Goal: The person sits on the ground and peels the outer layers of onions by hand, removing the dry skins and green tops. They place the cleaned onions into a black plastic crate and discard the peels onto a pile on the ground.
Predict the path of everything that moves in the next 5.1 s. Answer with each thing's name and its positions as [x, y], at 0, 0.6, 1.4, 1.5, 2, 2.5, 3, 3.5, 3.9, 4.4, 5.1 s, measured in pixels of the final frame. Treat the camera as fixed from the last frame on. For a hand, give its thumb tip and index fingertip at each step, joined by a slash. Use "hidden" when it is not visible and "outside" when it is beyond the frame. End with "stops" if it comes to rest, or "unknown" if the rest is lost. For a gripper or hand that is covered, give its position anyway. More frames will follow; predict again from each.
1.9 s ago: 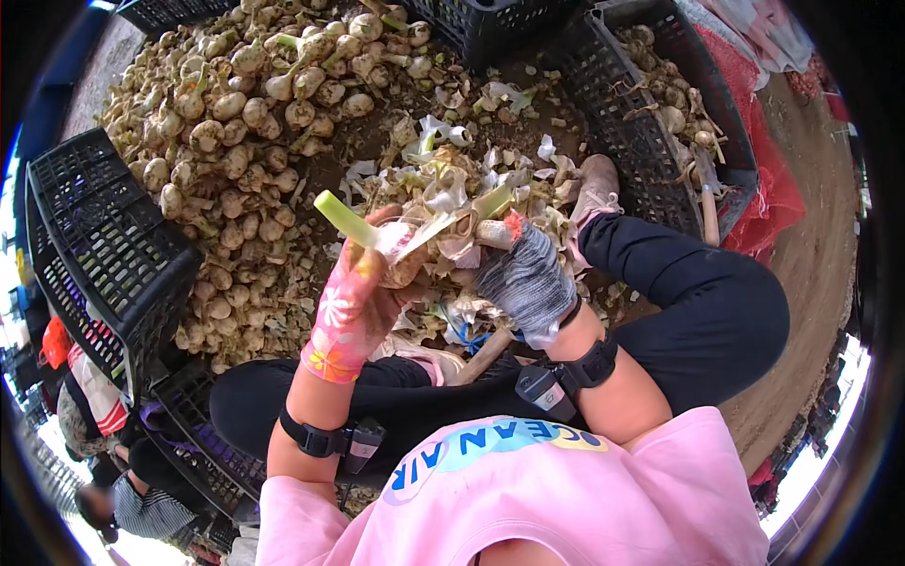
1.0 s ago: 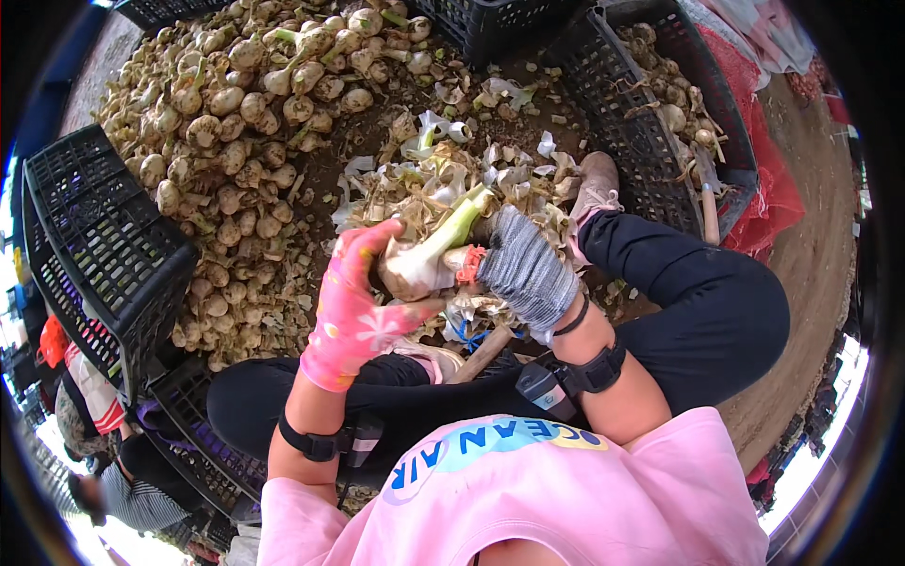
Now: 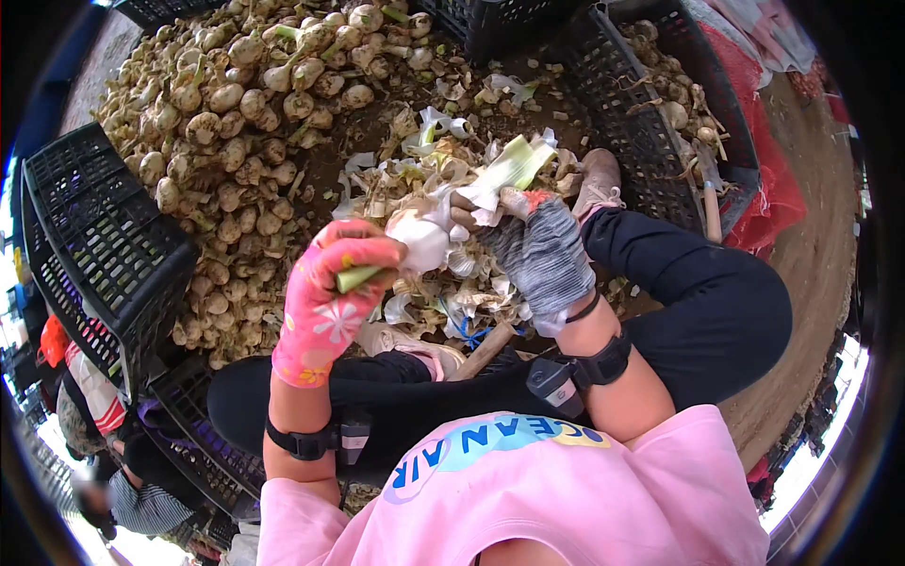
white bulb with long green stalk: [414, 241] [399, 235] [405, 234] [404, 229] outside hidden hidden hidden hidden hidden hidden
white bulb with brownish base and green stalk: hidden hidden hidden hidden hidden [313, 112] [432, 243] [408, 270] [410, 266] [414, 234] [385, 221]
left hand: [389, 275]/[393, 260] [349, 237]/[354, 216] [348, 232]/[373, 212] [350, 231]/[371, 209] [299, 23]/outside [324, 122]/[297, 101] [441, 275]/[425, 199] [373, 255]/[405, 234] [374, 228]/[418, 223] [381, 244]/[377, 214] [336, 236]/[342, 210]
right hand: [487, 210]/[480, 194] [433, 279]/[418, 252] [449, 251]/[447, 214] [443, 253]/[441, 210] [484, 216]/[478, 207] [459, 237]/[457, 193] [452, 244]/[449, 212] [444, 262]/[432, 249] [469, 238]/[437, 223] [471, 233]/[446, 213] [442, 262]/[434, 208]

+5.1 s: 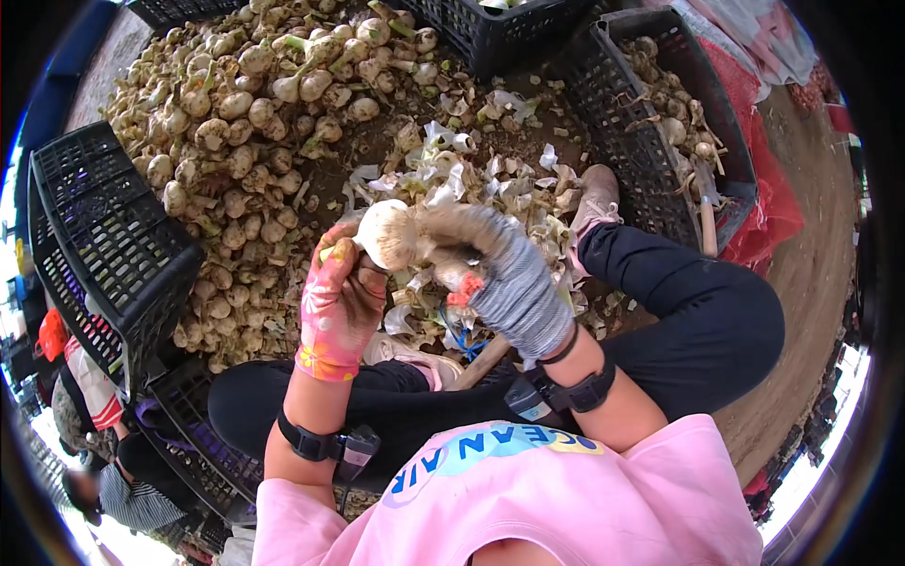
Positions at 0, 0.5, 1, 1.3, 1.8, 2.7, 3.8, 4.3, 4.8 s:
white bulb with brownish base and green stalk: [389, 233] [417, 264] [412, 258] [419, 266] [418, 269] [416, 279] [407, 291] [244, 247] hidden
left hand: [341, 246]/[347, 221] [380, 285]/[378, 250] [378, 272]/[372, 242] [382, 283]/[379, 252] [383, 281]/[378, 248] [386, 279]/[386, 253] [382, 267]/[379, 261] [196, 255]/[219, 225] [197, 177]/[175, 149]
right hand: [443, 274]/[436, 222] [457, 244]/[447, 224] [450, 268]/[442, 239] [450, 261]/[443, 239] [457, 271]/[449, 245] [449, 269]/[448, 250] [436, 289]/[432, 265] [428, 342]/[420, 323] [437, 288]/[430, 273]

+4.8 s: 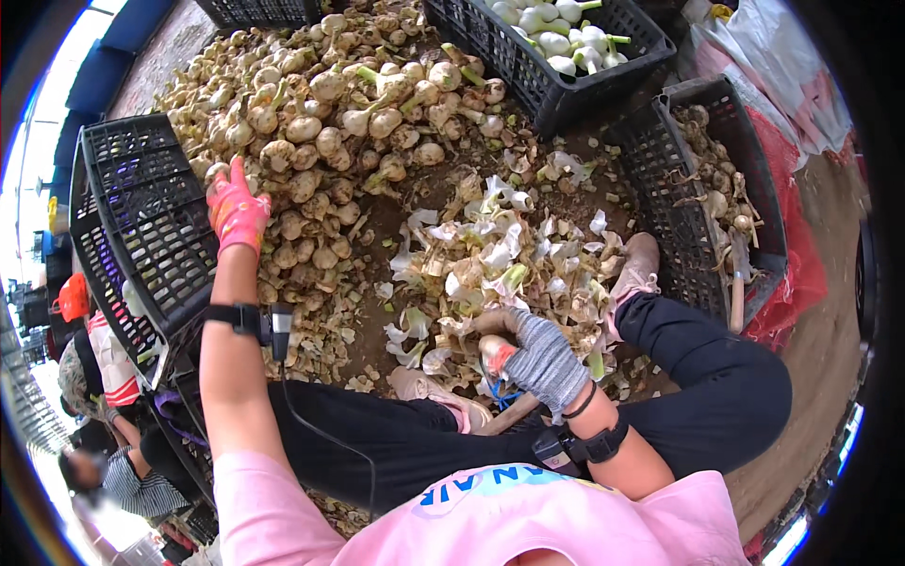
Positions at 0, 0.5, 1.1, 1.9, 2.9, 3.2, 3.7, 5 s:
small bulb with thin stalk: hidden [372, 252] [465, 330] [460, 332] [418, 276] [452, 318] [443, 319] hidden
left hand: [258, 192]/[238, 160] [389, 284]/[365, 211] [485, 369]/[459, 293] [430, 299]/[455, 291] [392, 296]/[406, 268] [423, 307]/[444, 298] [409, 290]/[443, 285] [367, 136]/[347, 102]
right hand: [487, 343]/[482, 328] [488, 335]/[485, 292] [502, 341]/[497, 309] [496, 348]/[485, 315] [601, 301]/[605, 253] [488, 339]/[481, 308] [520, 309]/[521, 285] [493, 331]/[481, 316]

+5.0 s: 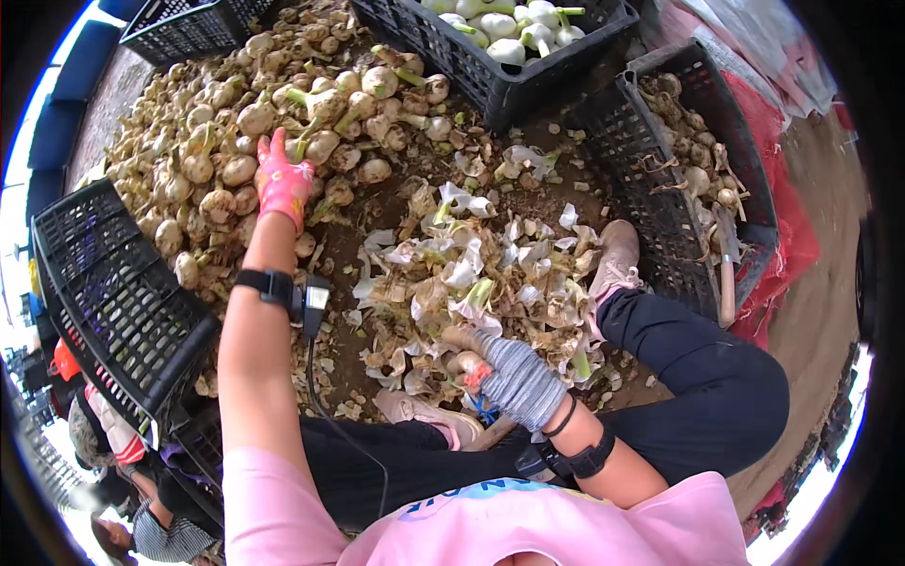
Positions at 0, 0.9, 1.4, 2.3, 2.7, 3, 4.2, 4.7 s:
small bulb with thin stalk: hidden [399, 412] [394, 428] hidden hidden [386, 415] [393, 385] [402, 408]
white bulb with green stalk: hidden [433, 390] [422, 394] [427, 385] [417, 366] [418, 378] [405, 337] [416, 372]
left hand: [306, 163]/[279, 130] [438, 414]/[420, 363] [393, 403]/[416, 362] [431, 414]/[430, 352] [413, 371]/[408, 342] [384, 394]/[387, 350] [372, 340]/[391, 322] [389, 358]/[415, 349]
right hand: [459, 365]/[447, 348] [452, 383]/[451, 360] [458, 390]/[464, 359] [459, 392]/[450, 365] [441, 403]/[430, 376] [508, 355]/[458, 346] [486, 348]/[480, 314] [450, 402]/[438, 381]

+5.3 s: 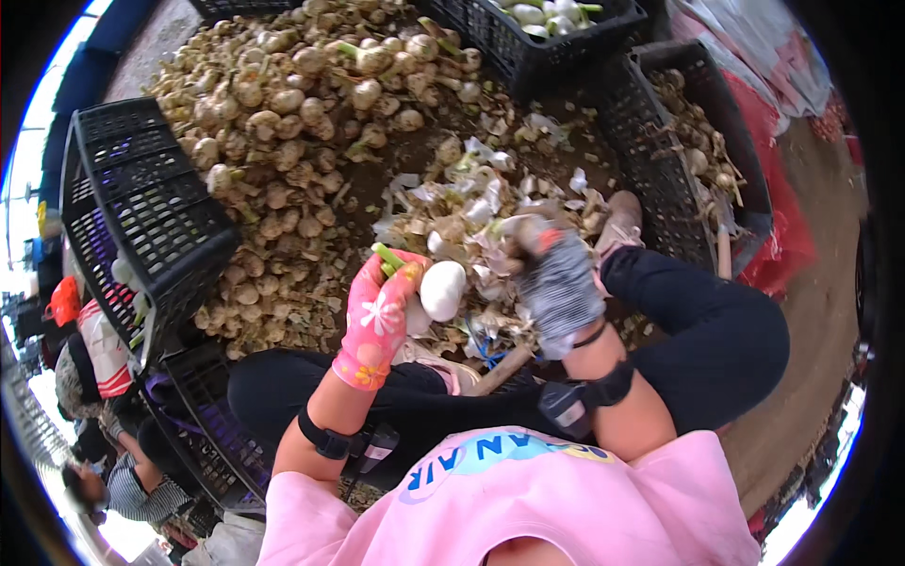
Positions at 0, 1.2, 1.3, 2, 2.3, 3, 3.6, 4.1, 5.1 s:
large round bulb with green stalk: [263, 125] [374, 186] [394, 207] [439, 273] [441, 270] [452, 264] [414, 280] [416, 253] [430, 263]
left hand: [406, 266]/[410, 260] [380, 206]/[354, 162] [406, 231]/[376, 177] [430, 283]/[427, 232] [433, 287]/[429, 231] [412, 231]/[431, 228] [377, 269]/[430, 239] [375, 233]/[403, 225] [401, 243]/[426, 238]
right hand: [520, 234]/[513, 226] [479, 258]/[469, 230] [479, 257]/[471, 226] [483, 274]/[478, 257] [489, 271]/[481, 243] [480, 270]/[475, 246] [512, 272]/[492, 247] [616, 197]/[566, 182] [459, 290]/[454, 262]

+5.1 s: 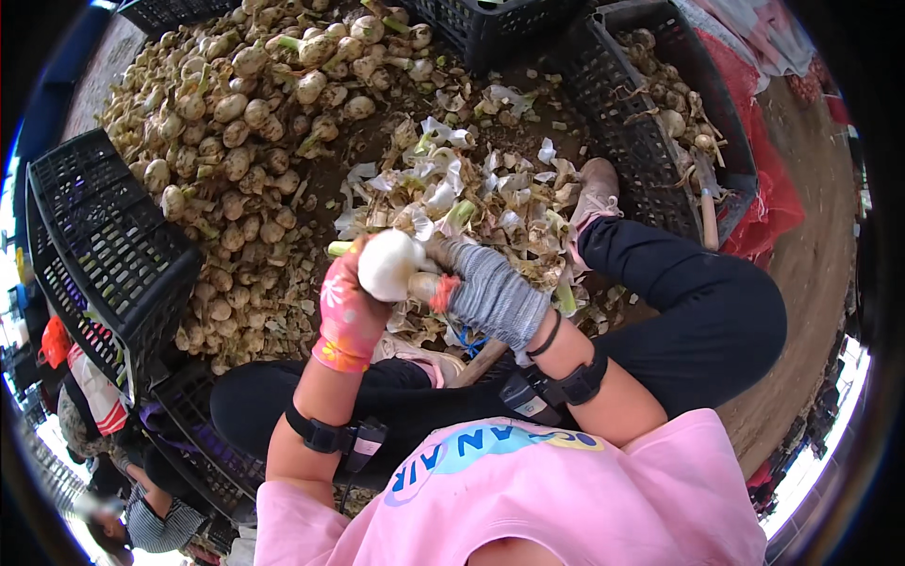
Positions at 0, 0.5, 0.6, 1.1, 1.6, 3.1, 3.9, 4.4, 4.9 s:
large round bulb with green stalk: [389, 265] [365, 75] outside hidden hidden hidden hidden hidden hidden
round bulb with short green stalk: hidden hidden hidden [304, 98] [403, 268] [401, 271] outside hidden hidden
dirty bulb with brown stalk: hidden hidden hidden hidden hidden hidden hidden [325, 108] [410, 270]
left hand: [356, 247]/[382, 237] [309, 60]/[328, 57] outside [314, 91]/[296, 85] [421, 300]/[394, 238] [376, 302]/[367, 294] [255, 28]/[263, 4] [338, 111]/[322, 100] [429, 305]/[406, 239]
right hand: [423, 289]/[416, 259] [436, 306]/[430, 275] [444, 278]/[440, 250] [454, 271]/[453, 218] [443, 253]/[443, 219] [528, 198]/[511, 173] [449, 270]/[436, 238] [453, 244]/[442, 220] [446, 258]/[430, 233]

